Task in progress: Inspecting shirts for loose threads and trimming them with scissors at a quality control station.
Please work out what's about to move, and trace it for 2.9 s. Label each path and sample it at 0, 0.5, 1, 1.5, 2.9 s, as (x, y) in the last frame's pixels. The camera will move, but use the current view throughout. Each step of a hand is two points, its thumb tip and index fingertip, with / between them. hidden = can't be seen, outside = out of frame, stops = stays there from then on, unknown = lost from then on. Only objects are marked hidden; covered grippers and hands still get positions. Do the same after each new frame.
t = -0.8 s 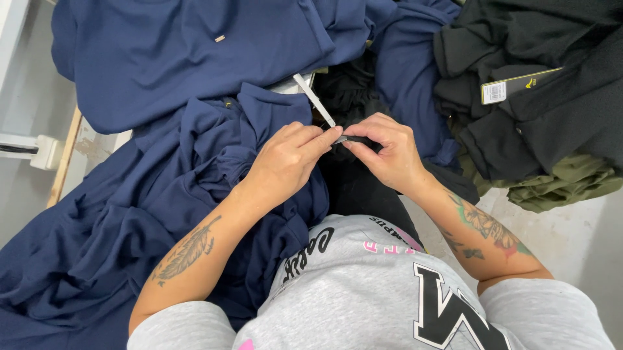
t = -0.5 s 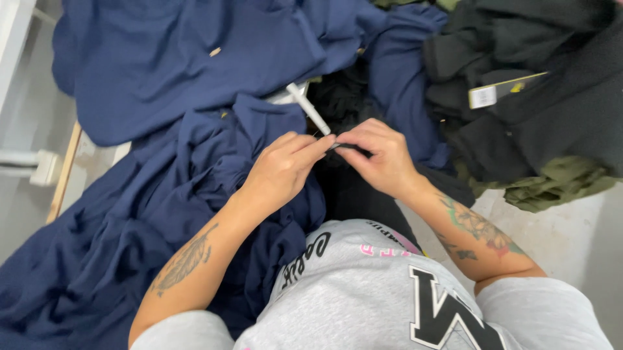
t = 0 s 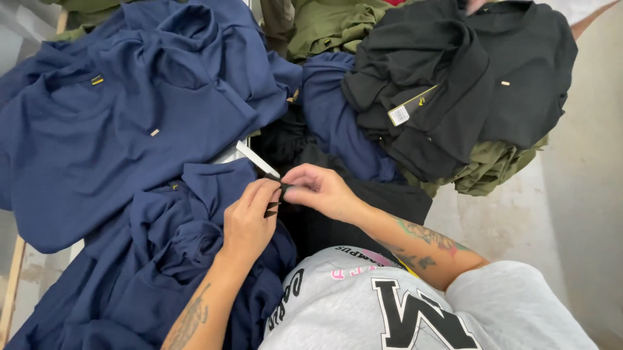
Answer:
small black thread snips: (272, 208) (254, 204) (264, 205) (249, 200) (265, 207)
left hand: (277, 191)/(278, 185) (276, 200)/(276, 198) (284, 197)/(277, 192) (275, 194)/(273, 195) (276, 192)/(280, 189)
right hand: (289, 189)/(284, 179) (284, 198)/(287, 183) (291, 193)/(290, 178) (282, 189)/(292, 191) (288, 185)/(286, 187)

